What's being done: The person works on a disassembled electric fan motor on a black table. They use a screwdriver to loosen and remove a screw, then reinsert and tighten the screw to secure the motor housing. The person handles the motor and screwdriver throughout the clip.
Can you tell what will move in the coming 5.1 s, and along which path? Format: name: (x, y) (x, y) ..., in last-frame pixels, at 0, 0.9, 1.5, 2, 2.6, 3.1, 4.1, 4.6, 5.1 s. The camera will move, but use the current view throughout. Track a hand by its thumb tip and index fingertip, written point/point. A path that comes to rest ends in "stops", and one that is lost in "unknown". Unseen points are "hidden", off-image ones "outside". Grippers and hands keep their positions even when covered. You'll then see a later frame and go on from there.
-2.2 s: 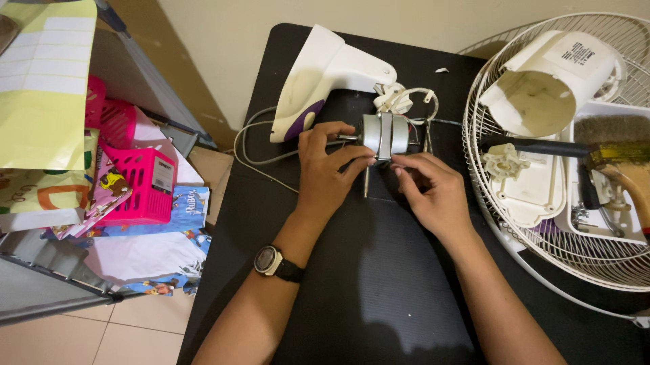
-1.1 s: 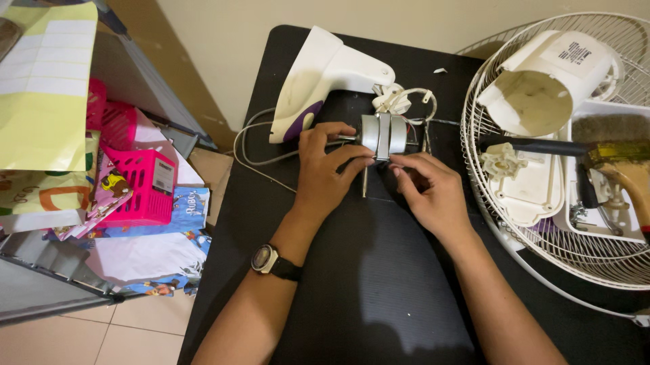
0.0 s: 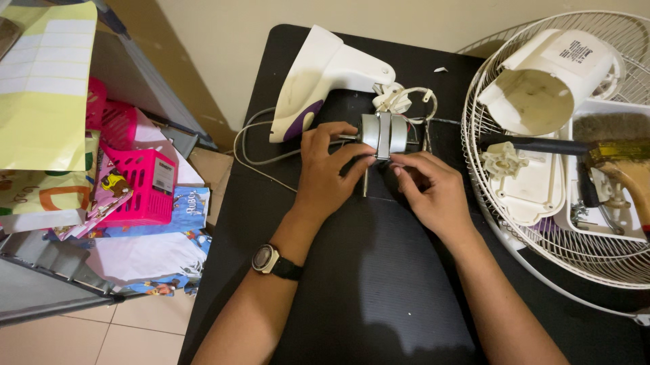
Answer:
silver fan motor: (384, 135) (384, 134) (385, 135) (386, 135) (386, 134) (386, 134) (400, 133) stops
black and red screwdriver: (428, 140) (428, 140) (428, 140) (428, 140) (428, 140) (428, 140) (428, 140) (437, 164) (438, 165)
left hand: (372, 162)/(369, 151) (373, 160)/(369, 150) (371, 161)/(369, 152) (372, 159)/(370, 151) (374, 162)/(369, 150) (373, 162)/(370, 149) (395, 188)/(414, 180) (391, 185)/(405, 177) (389, 186)/(403, 177)
right hand: (397, 171)/(392, 156) (398, 171)/(393, 156) (398, 172)/(392, 157) (398, 172)/(394, 156) (398, 173)/(393, 155) (398, 173)/(393, 155) (430, 198)/(436, 173) (412, 190)/(427, 160) (411, 193)/(424, 155)

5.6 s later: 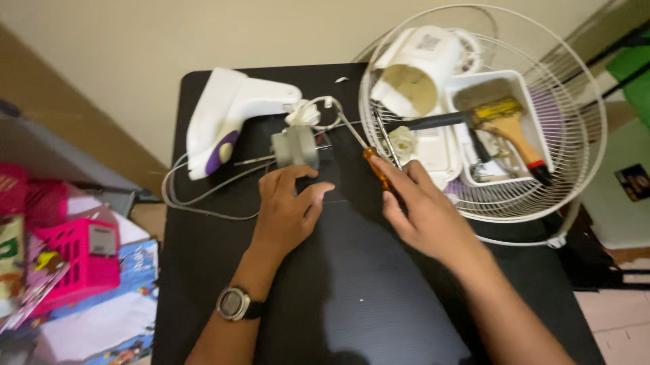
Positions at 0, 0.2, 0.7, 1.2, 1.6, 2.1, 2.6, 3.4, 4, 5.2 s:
silver fan motor: (296, 148) (296, 148) (296, 148) (296, 148) (296, 148) (296, 148) (290, 151) (279, 156) (278, 153) (277, 152)
black and red screwdriver: (397, 162) (444, 153) (451, 142) (449, 145) (406, 159) (368, 165) (371, 150) (367, 161) (362, 160) (360, 159)
orange-handled screwdriver: (371, 154) (410, 137) (418, 124) (413, 132) (386, 127) stops
left hand: (318, 198)/(329, 187) (336, 196)/(346, 185) (387, 173)/(392, 150) (387, 175)/(392, 152) (357, 138)/(354, 128) (317, 141)/(321, 146) (297, 163)/(289, 156) (293, 179)/(281, 143) (289, 175)/(276, 138) (292, 176)/(277, 139)
right hand: (386, 199)/(378, 157) (429, 184)/(414, 146) (431, 170)/(420, 132) (429, 169)/(416, 134) (412, 182)/(410, 173) (364, 179)/(360, 149) (376, 161)/(371, 141) (379, 168)/(371, 151) (371, 168)/(362, 151) (374, 168)/(361, 151)

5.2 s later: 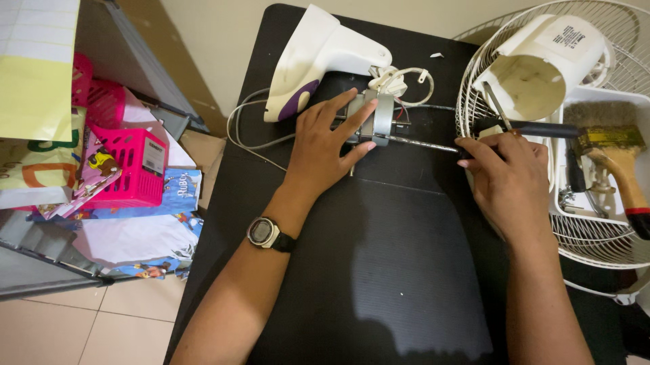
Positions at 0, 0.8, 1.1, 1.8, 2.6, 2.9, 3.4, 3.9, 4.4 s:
left hand: (374, 148)/(375, 103) (358, 146)/(355, 121) (352, 137)/(350, 132) (353, 139)/(353, 132) (355, 140)/(355, 132) (355, 141)/(354, 134) (353, 141)/(353, 134) (359, 145)/(356, 135) (358, 145)/(357, 135)
right hand: (466, 165)/(461, 143) (460, 164)/(462, 143) (463, 167)/(463, 143) (466, 156)/(468, 139) (462, 167)/(475, 147) (462, 161)/(465, 143) (462, 164)/(461, 147) (463, 162)/(460, 137) (477, 154)/(457, 138)

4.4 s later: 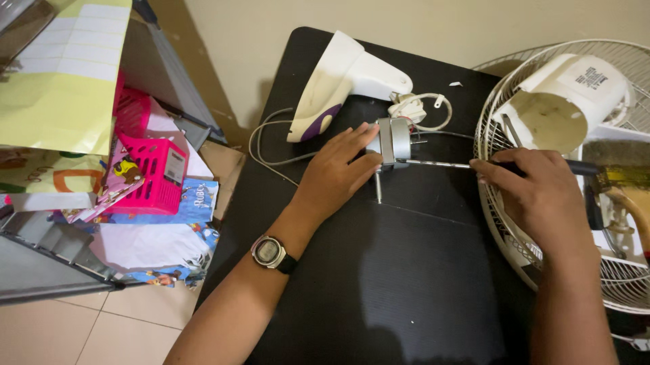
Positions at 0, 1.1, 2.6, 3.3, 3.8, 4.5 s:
right hand: (496, 183)/(477, 166) (485, 182)/(463, 161) (457, 169)/(449, 158) (471, 174)/(448, 162) (448, 172)/(449, 166) (441, 173)/(442, 167)

